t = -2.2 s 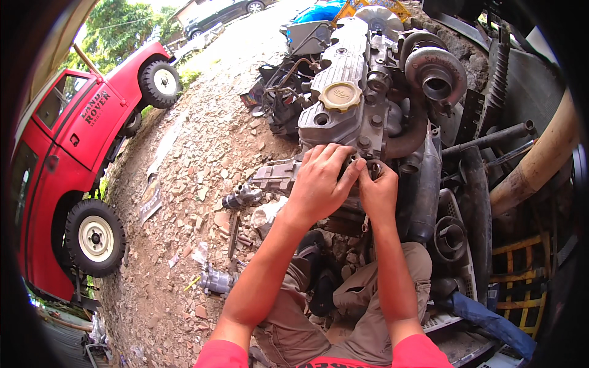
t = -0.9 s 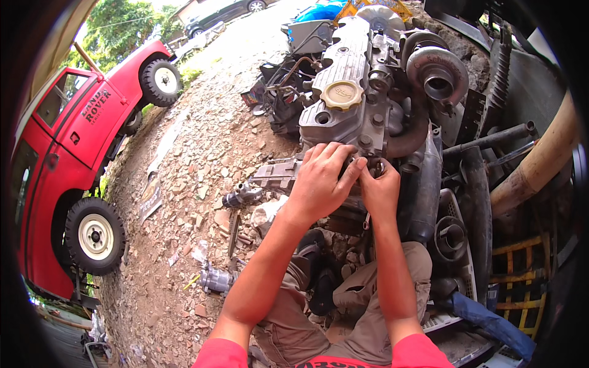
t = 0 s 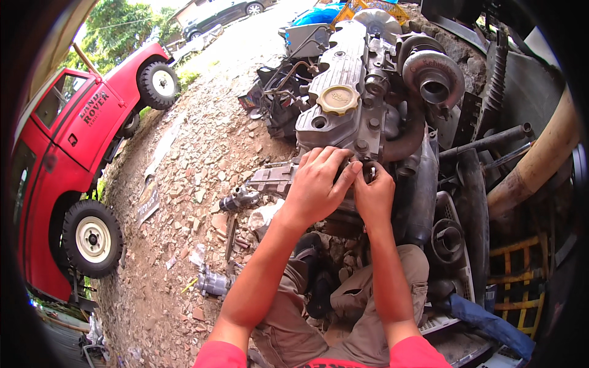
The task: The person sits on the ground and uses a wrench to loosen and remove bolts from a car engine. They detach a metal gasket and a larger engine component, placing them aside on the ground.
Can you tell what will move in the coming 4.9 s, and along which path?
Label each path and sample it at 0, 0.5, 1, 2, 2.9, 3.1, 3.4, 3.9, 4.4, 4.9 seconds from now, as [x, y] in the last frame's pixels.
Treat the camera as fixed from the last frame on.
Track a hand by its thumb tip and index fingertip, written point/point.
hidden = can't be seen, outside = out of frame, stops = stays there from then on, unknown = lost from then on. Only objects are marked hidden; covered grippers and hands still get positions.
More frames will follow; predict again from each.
metal combination wrench: [364, 227] [365, 225] [363, 225] [365, 228] [365, 225] [365, 224] [364, 223] [365, 225] [367, 225] [377, 211]

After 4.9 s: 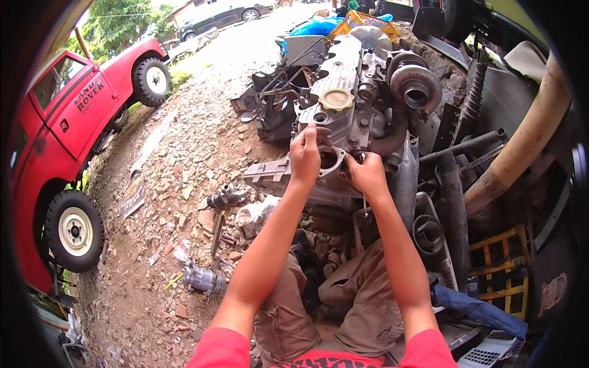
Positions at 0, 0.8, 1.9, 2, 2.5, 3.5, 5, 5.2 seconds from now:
metal combination wrench: [364, 201] [363, 200] [361, 206] [361, 206] [366, 205] [367, 148] [370, 149] [375, 164]
left hand: [310, 122]/[328, 132] [330, 131]/[329, 141] [335, 143]/[335, 142] [335, 143]/[335, 141] [335, 142]/[335, 142] [344, 168]/[341, 146] [343, 161]/[340, 150] [347, 163]/[340, 151]
right hand: [346, 153]/[346, 159] [349, 152]/[349, 160] [348, 155]/[346, 161] [348, 155]/[347, 161] [352, 153]/[349, 159] [408, 123]/[376, 129] [377, 149]/[373, 147] [392, 162]/[385, 159]

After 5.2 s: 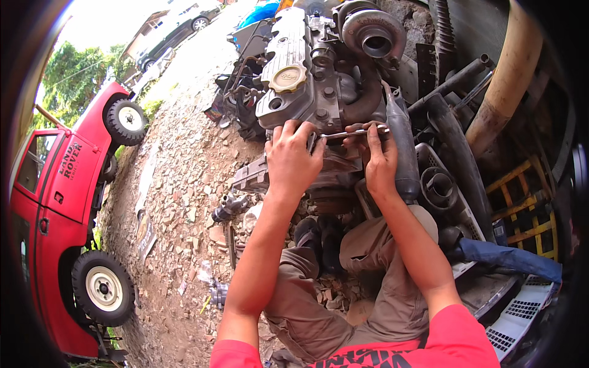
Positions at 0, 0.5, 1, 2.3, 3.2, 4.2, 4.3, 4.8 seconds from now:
metal combination wrench: [353, 133] [352, 164] [339, 156] [339, 152] [351, 133] [342, 150] [350, 144] [345, 136]
right hand: [373, 126]/[363, 125] [349, 138]/[342, 149] [337, 130]/[329, 143] [337, 127]/[332, 138] [379, 121]/[370, 127] [331, 146]/[335, 142] [347, 137]/[346, 137] [368, 130]/[358, 133]

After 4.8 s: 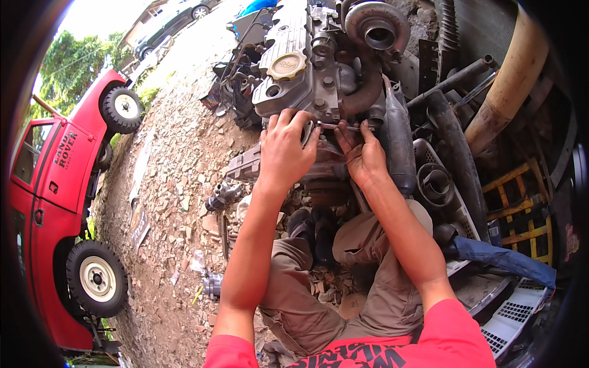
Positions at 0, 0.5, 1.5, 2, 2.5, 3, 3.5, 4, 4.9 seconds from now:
metal combination wrench: [342, 127] [342, 128] [343, 125] [345, 131] [335, 103] [354, 110] [344, 122] [338, 107] [340, 116]
right hand: [366, 122]/[355, 125] [364, 125]/[356, 125] [365, 114]/[356, 119] [365, 126]/[353, 125] [334, 100]/[334, 103] [373, 92]/[359, 100] [366, 110]/[356, 115] [341, 98]/[338, 106] [343, 112]/[348, 109]

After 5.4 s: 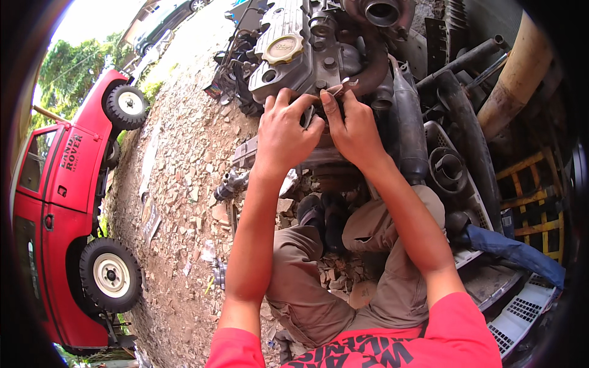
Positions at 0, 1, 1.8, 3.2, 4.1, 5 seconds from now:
metal combination wrench: [335, 91] [359, 101] [351, 113] [345, 97] [347, 109] [337, 84]
left hand: [316, 118]/[312, 100] [316, 117]/[311, 100] [313, 130]/[308, 101] [316, 126]/[311, 102] stops
right hand: [324, 96]/[330, 103] [365, 86]/[352, 100] [354, 102]/[340, 110] [335, 95]/[334, 101] [355, 100]/[340, 107] [325, 91]/[331, 95]

